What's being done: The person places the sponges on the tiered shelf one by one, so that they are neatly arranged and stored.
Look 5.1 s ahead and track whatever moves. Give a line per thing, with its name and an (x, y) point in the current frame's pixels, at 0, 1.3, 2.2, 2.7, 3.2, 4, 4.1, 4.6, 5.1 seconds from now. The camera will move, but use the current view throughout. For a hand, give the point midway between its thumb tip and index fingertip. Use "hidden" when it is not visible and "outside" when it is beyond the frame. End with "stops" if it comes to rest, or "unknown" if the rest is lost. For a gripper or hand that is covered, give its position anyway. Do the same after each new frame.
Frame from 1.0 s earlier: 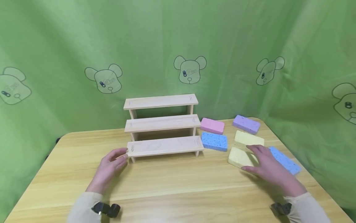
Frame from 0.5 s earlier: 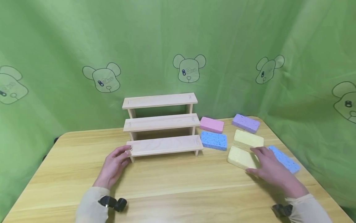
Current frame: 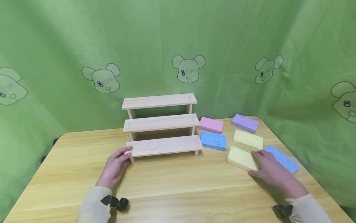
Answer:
yellow sponge: (243, 159) (239, 156) (235, 150) (227, 145) (221, 141) (211, 137) (210, 136) (205, 134) (200, 130)
right hand: (257, 160) (252, 155) (249, 150) (241, 146) (236, 141) (226, 137) (225, 136) (221, 133) (216, 130)

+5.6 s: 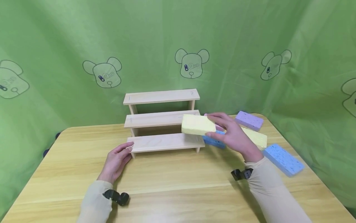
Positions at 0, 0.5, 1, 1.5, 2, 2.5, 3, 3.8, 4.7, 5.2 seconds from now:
yellow sponge: (199, 125) (193, 123) (189, 121) (186, 120) (181, 118) (177, 116) (176, 113) (170, 108) (163, 103) (161, 102)
right hand: (215, 125) (209, 122) (205, 120) (202, 119) (198, 117) (194, 115) (192, 112) (187, 107) (180, 101) (177, 100)

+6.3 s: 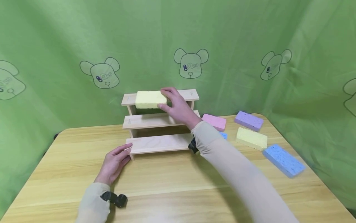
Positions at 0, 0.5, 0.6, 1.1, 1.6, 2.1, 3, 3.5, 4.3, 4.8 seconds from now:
right hand: (168, 97) (167, 95) (167, 94) (166, 93) (166, 92) (166, 93) (175, 93) (178, 98) (194, 106) (206, 112)

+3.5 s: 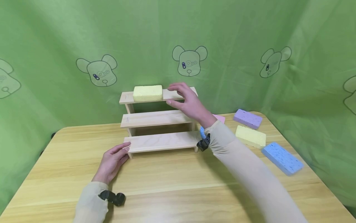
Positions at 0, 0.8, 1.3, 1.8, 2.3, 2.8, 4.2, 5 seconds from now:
blue sponge: (203, 133) (203, 133) (203, 133) (203, 133) (203, 133) (203, 133) (203, 133) (212, 134)
right hand: (177, 96) (193, 104) (205, 110) (211, 116) (225, 120) (228, 124) (228, 136) (228, 136)

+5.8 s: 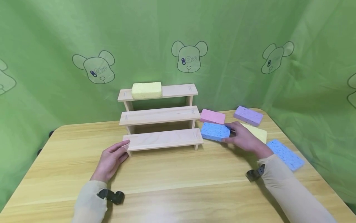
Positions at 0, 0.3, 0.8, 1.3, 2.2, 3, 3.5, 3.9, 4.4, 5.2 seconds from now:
blue sponge: (215, 131) (216, 131) (218, 130) (220, 127) (222, 121) (226, 112) (223, 107) (219, 104) (216, 101) (211, 96)
right hand: (231, 131) (233, 131) (235, 129) (237, 126) (240, 121) (245, 112) (242, 108) (237, 104) (235, 100) (230, 95)

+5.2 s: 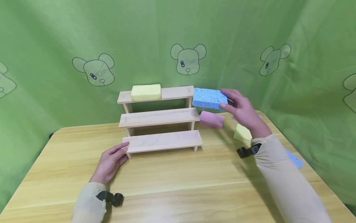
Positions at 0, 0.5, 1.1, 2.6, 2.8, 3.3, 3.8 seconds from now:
blue sponge: (210, 98) (206, 97) (201, 95) (186, 88) (184, 89) stops
right hand: (228, 97) (224, 95) (219, 92) (204, 86) (201, 86) stops

